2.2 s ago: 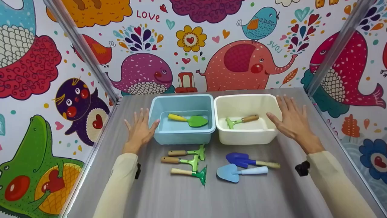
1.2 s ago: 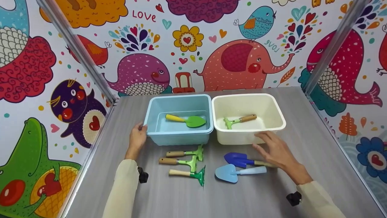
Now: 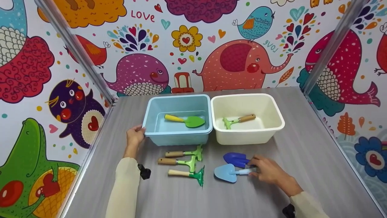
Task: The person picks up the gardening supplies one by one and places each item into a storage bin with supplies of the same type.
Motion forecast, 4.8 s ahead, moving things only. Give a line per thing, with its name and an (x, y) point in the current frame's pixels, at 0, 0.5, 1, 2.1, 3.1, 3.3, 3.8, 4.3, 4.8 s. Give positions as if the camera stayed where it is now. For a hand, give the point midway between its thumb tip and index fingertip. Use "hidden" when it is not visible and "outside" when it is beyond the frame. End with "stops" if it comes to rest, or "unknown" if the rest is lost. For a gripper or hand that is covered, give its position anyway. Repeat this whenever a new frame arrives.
light blue trowel: (237, 173) (237, 173) (237, 173) (233, 164) (224, 150) (221, 145) (215, 130) (211, 124) (204, 117)
right hand: (249, 174) (251, 176) (251, 176) (247, 169) (235, 160) (232, 156) (222, 145) (216, 138) (209, 132)

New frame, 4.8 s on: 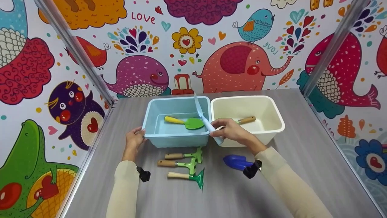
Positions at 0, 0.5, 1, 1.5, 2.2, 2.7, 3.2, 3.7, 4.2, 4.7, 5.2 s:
light blue trowel: (204, 119) (198, 115) (193, 113) (190, 115) (189, 117) (187, 124) (187, 132) stops
right hand: (209, 134) (204, 128) (200, 126) (197, 125) (196, 125) (196, 126) (192, 128) (194, 124) (203, 125) (210, 129) (215, 139)

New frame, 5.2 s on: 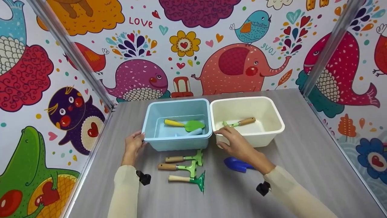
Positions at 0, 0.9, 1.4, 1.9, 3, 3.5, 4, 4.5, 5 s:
right hand: (215, 141) (238, 158) (248, 161) (256, 165) (260, 171) stops

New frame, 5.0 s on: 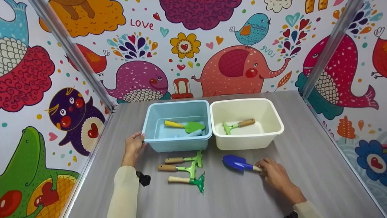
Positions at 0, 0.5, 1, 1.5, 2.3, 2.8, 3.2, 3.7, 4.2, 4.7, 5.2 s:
dark blue trowel with wooden handle: (248, 167) (245, 164) (241, 163) (237, 161) (229, 151) (223, 146) (218, 142) (211, 136) (206, 131) (199, 127) (191, 124)
right hand: (259, 173) (256, 171) (252, 170) (248, 169) (239, 158) (233, 152) (227, 148) (220, 142) (215, 136) (209, 133) (200, 129)

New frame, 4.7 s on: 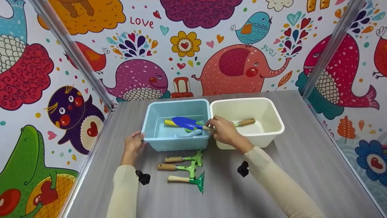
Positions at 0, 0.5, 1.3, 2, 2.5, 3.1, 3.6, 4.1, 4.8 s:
dark blue trowel with wooden handle: (199, 127) (191, 123) (186, 124) (186, 127) (187, 129) (180, 136) stops
left hand: (142, 136) (142, 136) (142, 136) (142, 136) (142, 136) (142, 136) (142, 136) (142, 136) (143, 144)
right hand: (209, 132) (200, 128) (194, 128) (193, 131) (193, 133) (192, 131) (194, 131) (198, 130) (225, 123)

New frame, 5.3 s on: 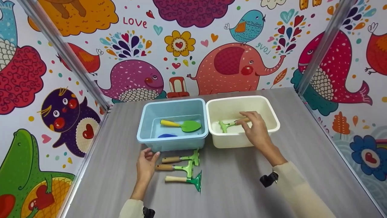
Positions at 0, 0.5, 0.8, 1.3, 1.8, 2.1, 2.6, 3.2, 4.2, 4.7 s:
dark green rake with pale wooden handle: (185, 180) (185, 180) (185, 180) (185, 180) (185, 180) (185, 179) (185, 179) (186, 180) (193, 166) (196, 157)
left hand: (153, 153) (166, 161) (172, 167) (179, 175) (182, 181) (182, 181) (181, 183) (183, 183) (189, 169) (191, 160)
right hand: (239, 120) (263, 117) (272, 118) (278, 118) (277, 119) stops

